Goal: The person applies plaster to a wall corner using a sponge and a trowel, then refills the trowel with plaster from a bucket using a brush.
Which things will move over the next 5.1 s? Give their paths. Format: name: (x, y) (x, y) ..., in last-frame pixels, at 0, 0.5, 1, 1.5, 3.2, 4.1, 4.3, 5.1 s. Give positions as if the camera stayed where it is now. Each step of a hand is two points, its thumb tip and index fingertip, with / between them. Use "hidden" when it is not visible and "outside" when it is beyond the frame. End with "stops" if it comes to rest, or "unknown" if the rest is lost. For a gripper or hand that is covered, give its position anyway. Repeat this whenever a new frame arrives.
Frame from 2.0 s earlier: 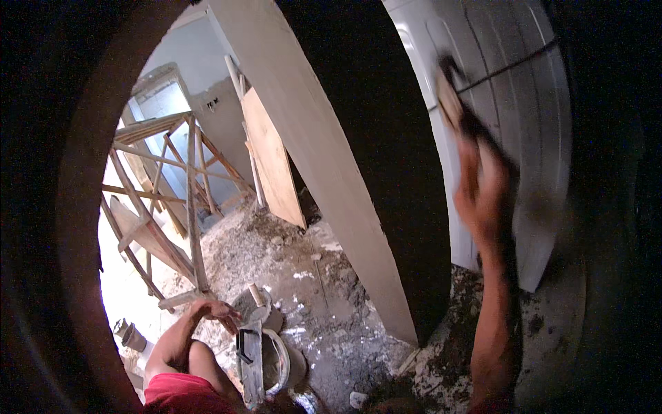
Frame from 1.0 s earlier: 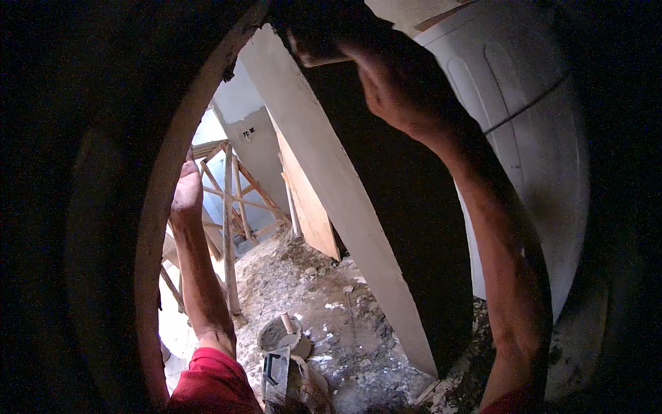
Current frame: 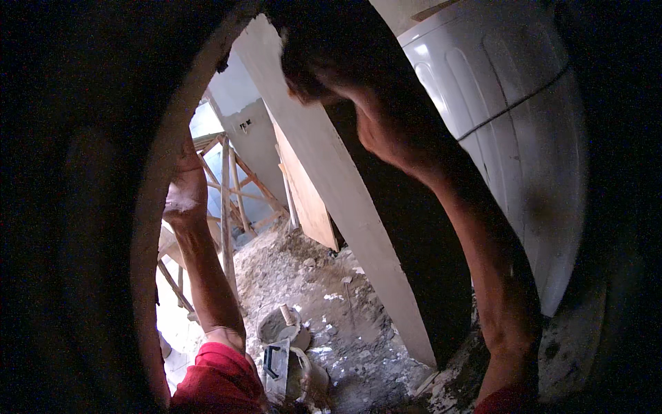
tan plaster-stained sponge pad: (305, 72) (332, 6) (414, 14) (413, 174) hidden (377, 143) (390, 228) (395, 68)
left hand: (130, 151)/(146, 113) (179, 127)/(185, 100) (142, 117)/(157, 81) (173, 156)/(184, 122) (215, 189)/(234, 167) (245, 203)/(257, 179) (246, 208)/(257, 192) (249, 253)/(256, 251)
right hand: (362, 98)/(319, 68) (394, 40)/(365, 7) (449, 63)/(418, 31) (450, 175)/(422, 144) (413, 68)/(398, 35) (429, 193)/(415, 169) (418, 264)/(409, 243) (431, 88)/(413, 68)

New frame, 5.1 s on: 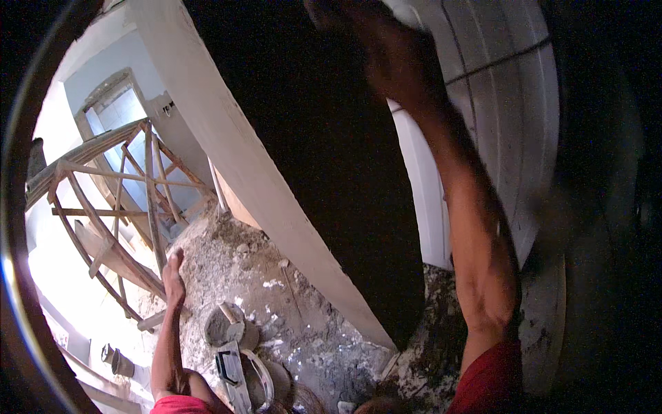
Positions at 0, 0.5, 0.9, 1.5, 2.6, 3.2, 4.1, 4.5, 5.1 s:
tan plaster-stained sponge pad: (325, 12) (430, 244) (413, 252) (405, 223) (406, 174) (429, 313) (440, 289) (428, 239) (432, 285)
left hand: (174, 254)/(182, 249) (176, 256)/(179, 251) (180, 267)/(184, 261) (191, 278)/(192, 273) (180, 289)/(179, 286) (182, 298)/(181, 285) (174, 296)/(177, 290) (175, 291)/(178, 291) (177, 293)/(179, 295)
right hand: (372, 37)/(349, 12) (436, 276)/(436, 257) (421, 278)/(416, 259) (411, 257)/(408, 233) (436, 218)/(429, 197) (419, 333)/(424, 316) (440, 301)/(443, 290) (436, 253)/(438, 239) (432, 289)/(434, 275)

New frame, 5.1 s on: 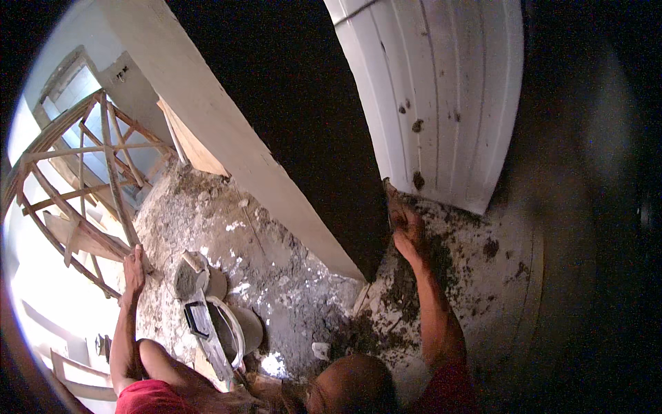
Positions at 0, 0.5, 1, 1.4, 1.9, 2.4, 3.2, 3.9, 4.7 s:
tan plaster-stained sponge pad: (394, 203) (407, 174) (420, 142) outside (348, 24) (380, 124) (395, 195) (349, 22) hidden
left hand: (138, 250)/(140, 253) (141, 244)/(145, 252) (140, 249)/(143, 260) (149, 249)/(155, 257) (142, 258)/(149, 268) (147, 250)/(156, 263) (138, 252)/(150, 262) (138, 257)/(150, 268) (153, 251)/(166, 263)
right hand: (394, 207)/(395, 194) outside (422, 149)/(424, 131) unknown

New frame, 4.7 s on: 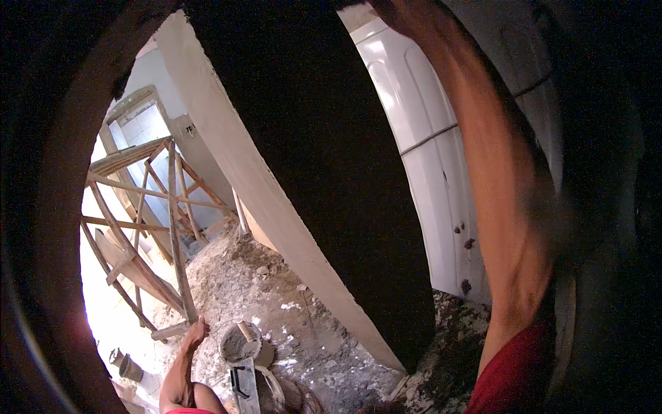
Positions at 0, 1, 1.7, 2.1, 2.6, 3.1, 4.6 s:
tan plaster-stained sponge pad: (352, 5) (419, 168) (441, 300) (444, 178) (428, 276) (354, 226) hidden
left hand: (199, 314)/(209, 326) (191, 320)/(200, 332) (191, 321)/(201, 331) (196, 318)/(206, 329) (196, 320)/(204, 333) (195, 329)/(203, 340) (228, 319)/(226, 315)
right hand: (333, 9)/outside (436, 180)/(428, 166) (430, 291)/(428, 286) (468, 187)/(464, 171) (410, 280)/(426, 252) (390, 275)/(387, 255) (501, 343)/(511, 328)

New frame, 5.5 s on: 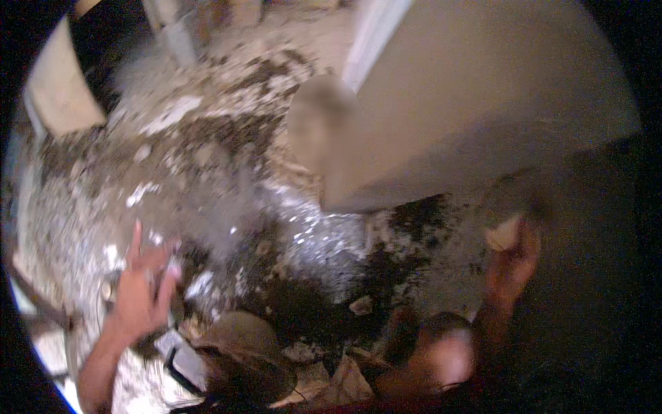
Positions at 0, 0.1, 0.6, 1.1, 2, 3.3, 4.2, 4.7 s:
tan plaster-stained sponge pad: (511, 215) (525, 207) hidden hidden hidden hidden (574, 123) hidden
left hand: (167, 269)/(166, 245) (187, 304)/(189, 276) (235, 344)/(242, 314) unknown
right hand: (520, 231)/(522, 211) (536, 226)/(536, 208) unknown

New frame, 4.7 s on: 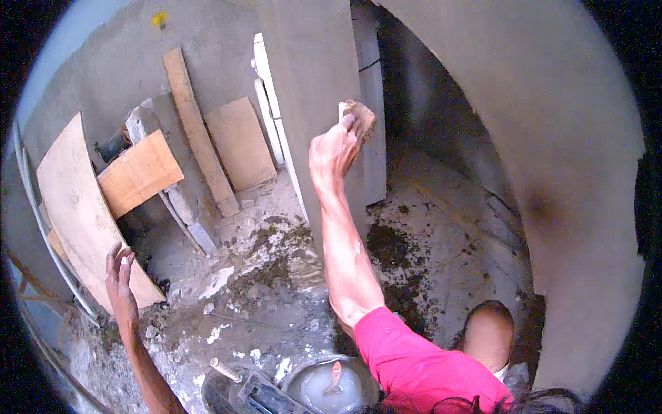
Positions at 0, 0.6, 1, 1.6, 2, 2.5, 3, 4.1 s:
tan plaster-stained sponge pad: (357, 120) (377, 107) (341, 125) (351, 131) (366, 66) (366, 44) (328, 44) (316, 43)
left hand: (124, 258)/(121, 242) (120, 261)/(119, 247) (125, 252)/(125, 239) (114, 257)/(116, 245) (122, 256)/(123, 243) (118, 257)/(119, 242) (119, 256)/(121, 242) (110, 256)/(115, 243)
right hand: (336, 132)/(353, 115) (361, 116)/(375, 94) (326, 139)/(338, 110) (345, 150)/(347, 119) (367, 94)/(368, 60) (358, 72)/(361, 39) (328, 70)/(329, 36) (323, 63)/(315, 36)

